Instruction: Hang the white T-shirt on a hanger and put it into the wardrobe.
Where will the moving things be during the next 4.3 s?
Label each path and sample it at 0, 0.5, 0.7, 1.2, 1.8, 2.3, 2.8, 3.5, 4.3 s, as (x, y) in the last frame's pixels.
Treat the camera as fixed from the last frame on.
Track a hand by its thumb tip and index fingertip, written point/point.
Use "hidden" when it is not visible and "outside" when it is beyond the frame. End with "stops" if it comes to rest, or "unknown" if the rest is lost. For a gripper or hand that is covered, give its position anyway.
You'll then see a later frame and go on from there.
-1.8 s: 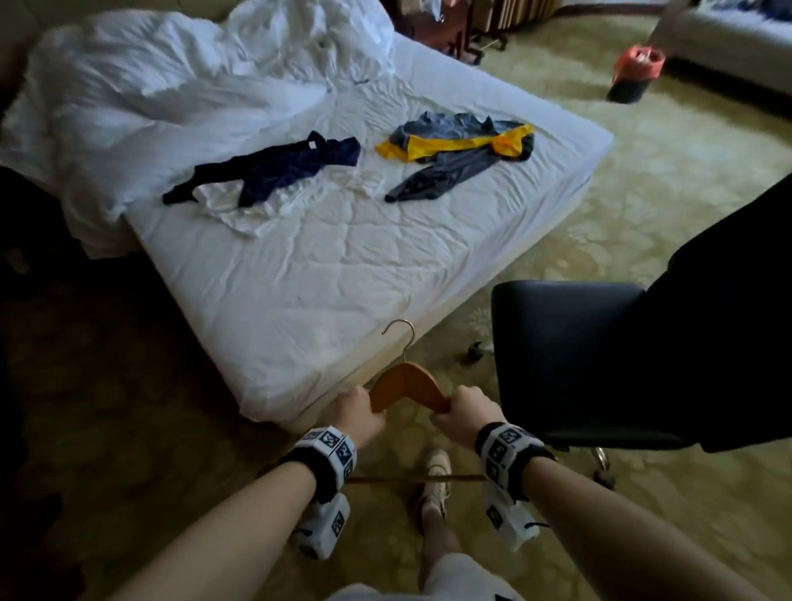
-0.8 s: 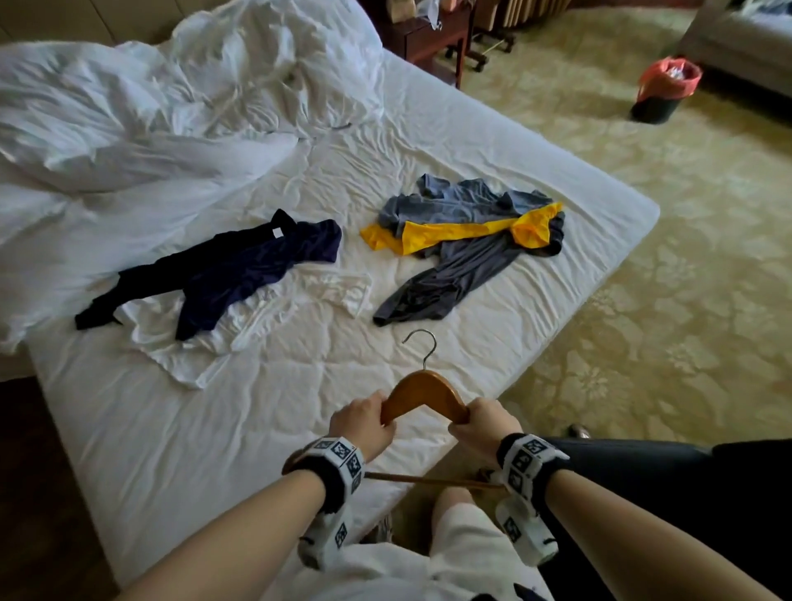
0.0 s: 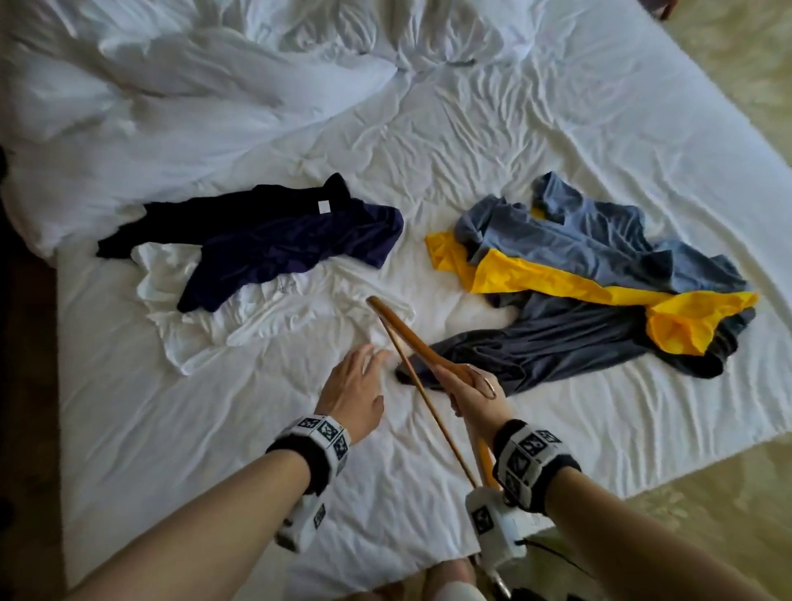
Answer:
wooden hanger: (463, 375) (441, 334) (450, 327) (416, 330) (400, 336) (399, 336) (366, 365) (236, 317) hidden
white T-shirt: (266, 310) (266, 310) (285, 311) (282, 324) (303, 380) (301, 381) (303, 388) (260, 427) (224, 252)
left hand: (383, 388)/(387, 343) (384, 359)/(379, 331) (383, 348)/(385, 341) (382, 421)/(383, 423) (283, 381)/(289, 359) (333, 441)/(343, 421) (309, 414)/(317, 410) (184, 307)/(207, 315) unknown
right hand: (433, 360)/(434, 376) (426, 329)/(426, 334) (433, 320)/(435, 332) (397, 329)/(398, 331) (382, 332)/(382, 335) (381, 334)/(383, 339) (350, 384)/(347, 355) (257, 348)/(184, 307) unknown

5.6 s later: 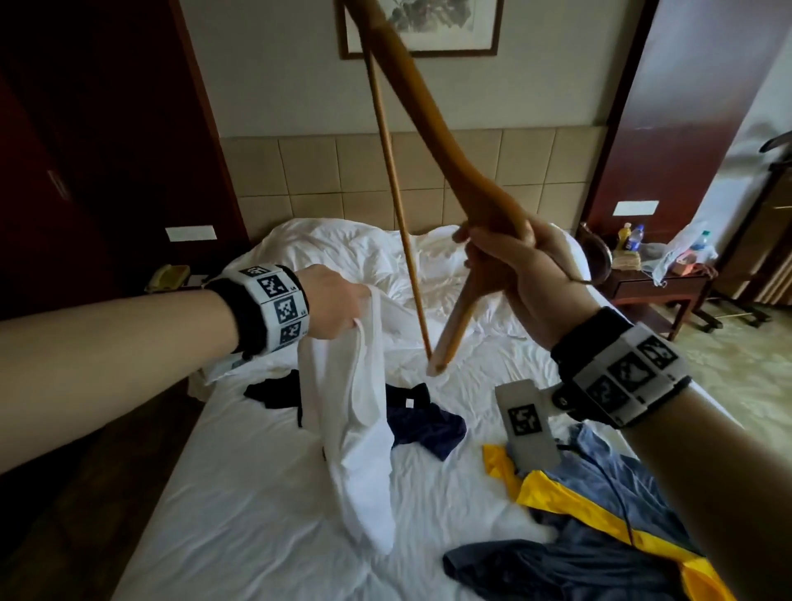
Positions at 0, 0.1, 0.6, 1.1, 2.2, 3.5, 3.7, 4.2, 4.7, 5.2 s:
wooden hanger: (493, 217) (488, 204) (432, 292) (462, 325) (443, 292) (350, 239) (328, 220) (276, 203) (263, 201) (271, 210)
white T-shirt: (353, 415) (352, 413) (367, 407) (384, 408) (420, 422) (359, 410) (343, 394) (318, 381) (312, 383) (312, 389)
left hand: (355, 319)/(339, 320) (359, 320)/(347, 320) (351, 286)/(353, 291) (298, 287)/(293, 292) (389, 308)/(395, 276) (340, 267)/(311, 285) (325, 249)/(288, 269) (284, 237)/(253, 253) (277, 238)/(245, 249) (278, 245)/(246, 261)
right hand: (473, 236)/(466, 207) (465, 218)/(459, 188) (415, 309)/(405, 274) (449, 308)/(423, 314) (409, 270)/(413, 299) (453, 326)/(474, 326) (459, 336)/(473, 338) (478, 392)/(490, 389) (514, 391)/(498, 397) (510, 381)/(501, 378)

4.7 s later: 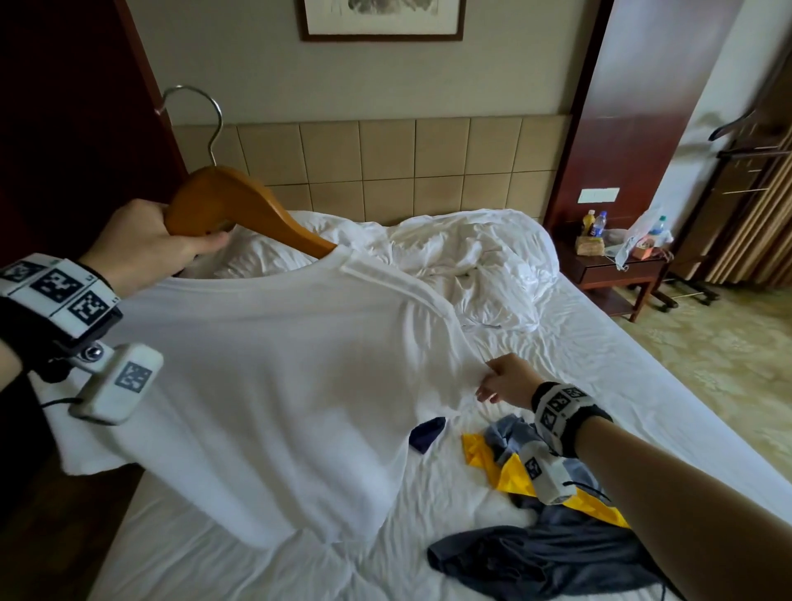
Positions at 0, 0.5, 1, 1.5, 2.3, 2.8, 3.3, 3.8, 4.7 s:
wooden hanger: (217, 193) (226, 203) (233, 211) (240, 214) (257, 212) (331, 227) (391, 212) (396, 198) (374, 225)
white T-shirt: (282, 390) (283, 396) (284, 396) (289, 400) (299, 397) (336, 409) (353, 406) (362, 391) (346, 407)
left hand: (234, 235)/(200, 248) (237, 243)/(201, 261) (243, 250)/(211, 269) (254, 254)/(215, 272) (263, 251)/(229, 268) (335, 262)/(311, 252) (243, 334)/(237, 313) (181, 414)/(162, 416) (195, 399)/(180, 352)
right hand: (493, 383)/(477, 391) (488, 374)/(479, 371) (494, 360)/(486, 366) (491, 369)/(480, 371) (469, 315)/(467, 325) (352, 255)/(358, 234) (400, 246)/(405, 239) (404, 233)/(411, 226) (384, 262)/(386, 253)

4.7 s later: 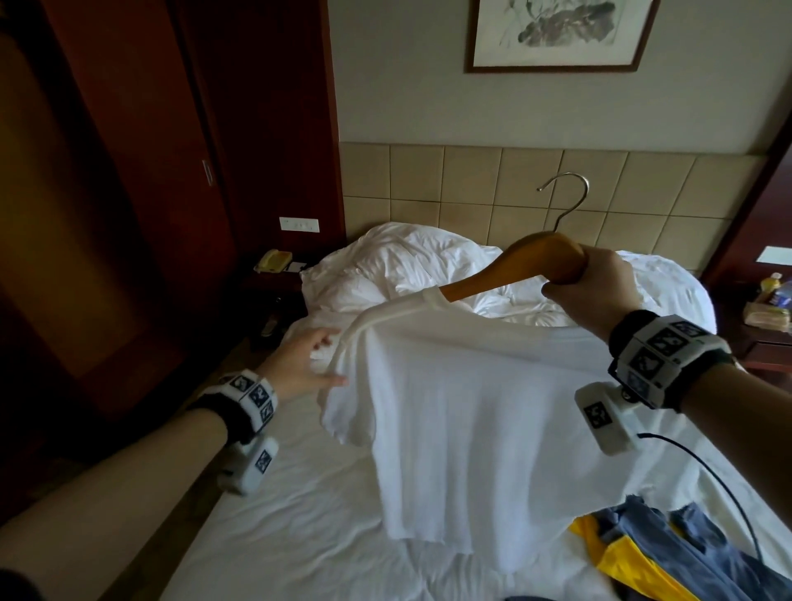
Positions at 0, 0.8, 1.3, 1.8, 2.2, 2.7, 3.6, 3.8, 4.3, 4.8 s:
wooden hanger: (547, 253) (468, 238) (315, 246) outside hidden hidden hidden hidden hidden hidden
white T-shirt: (483, 421) (453, 425) (387, 430) (157, 469) outside hidden hidden hidden hidden hidden
left hand: (351, 375)/(345, 332) (386, 283)/(388, 272) (255, 288)/(260, 277) outside unknown
right hand: (549, 290)/(555, 282) (534, 322)/(550, 311) (415, 343)/(437, 349) outside/(34, 462) unknown

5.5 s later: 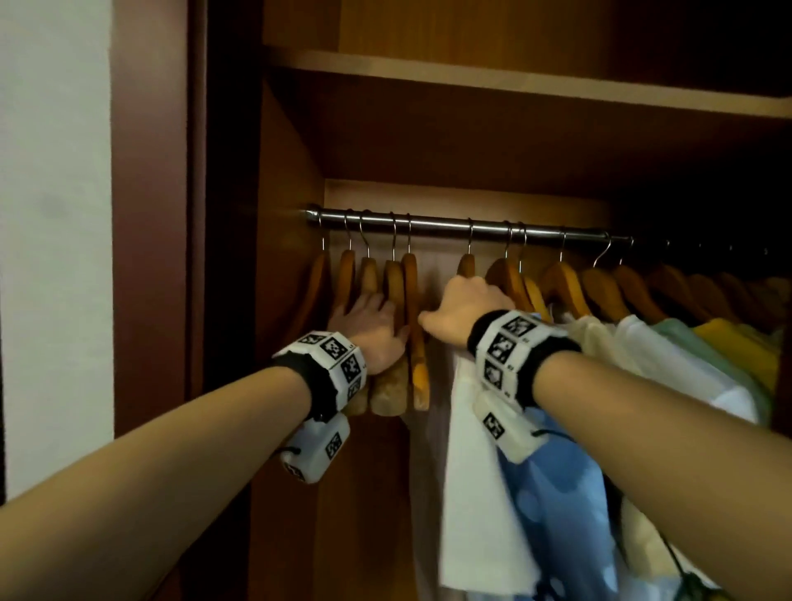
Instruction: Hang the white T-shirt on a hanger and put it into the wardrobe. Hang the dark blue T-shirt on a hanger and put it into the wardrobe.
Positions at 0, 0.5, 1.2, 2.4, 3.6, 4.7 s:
wooden hanger: (411, 275) (410, 266) (525, 296) hidden hidden hidden
left hand: (408, 323)/(394, 305) (409, 339)/(398, 315) (505, 360)/(478, 305) unknown
right hand: (417, 316)/(446, 316) (420, 328)/(439, 340) (627, 471)/(661, 509) unknown

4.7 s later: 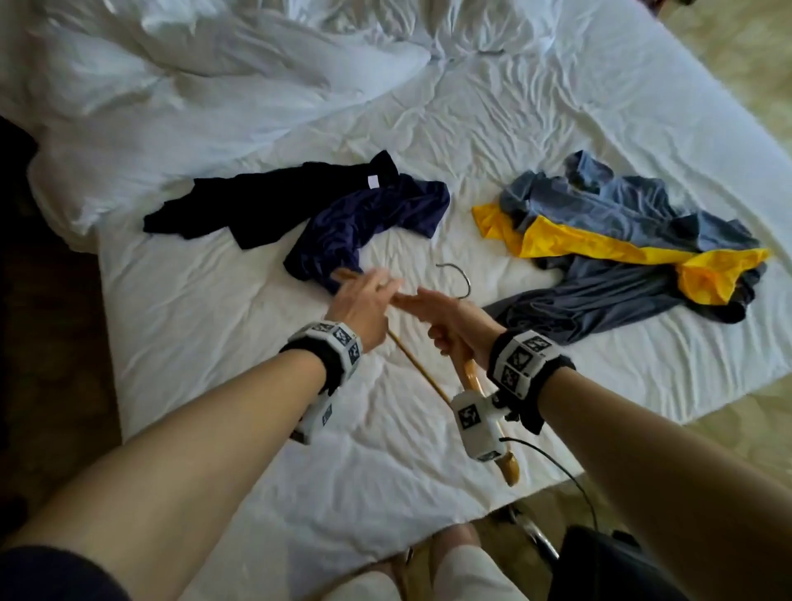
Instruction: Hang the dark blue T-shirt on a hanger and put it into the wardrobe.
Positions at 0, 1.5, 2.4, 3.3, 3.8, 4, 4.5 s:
dark blue T-shirt: (359, 221) (369, 292) (363, 313) (350, 314) (257, 322) (197, 316) outside
wooden hanger: (443, 316) (433, 296) (424, 298) (402, 304) (242, 123) outside hidden
left hand: (382, 312)/(399, 277) (363, 313)/(350, 287) (332, 310)/(323, 302) (319, 301)/(318, 304) (212, 168)/(228, 143) outside unknown
right hand: (416, 281)/(413, 310) (420, 284)/(418, 303) (416, 290)/(416, 308) (381, 325)/(391, 311) (228, 192)/(225, 139) (126, 59)/outside unknown

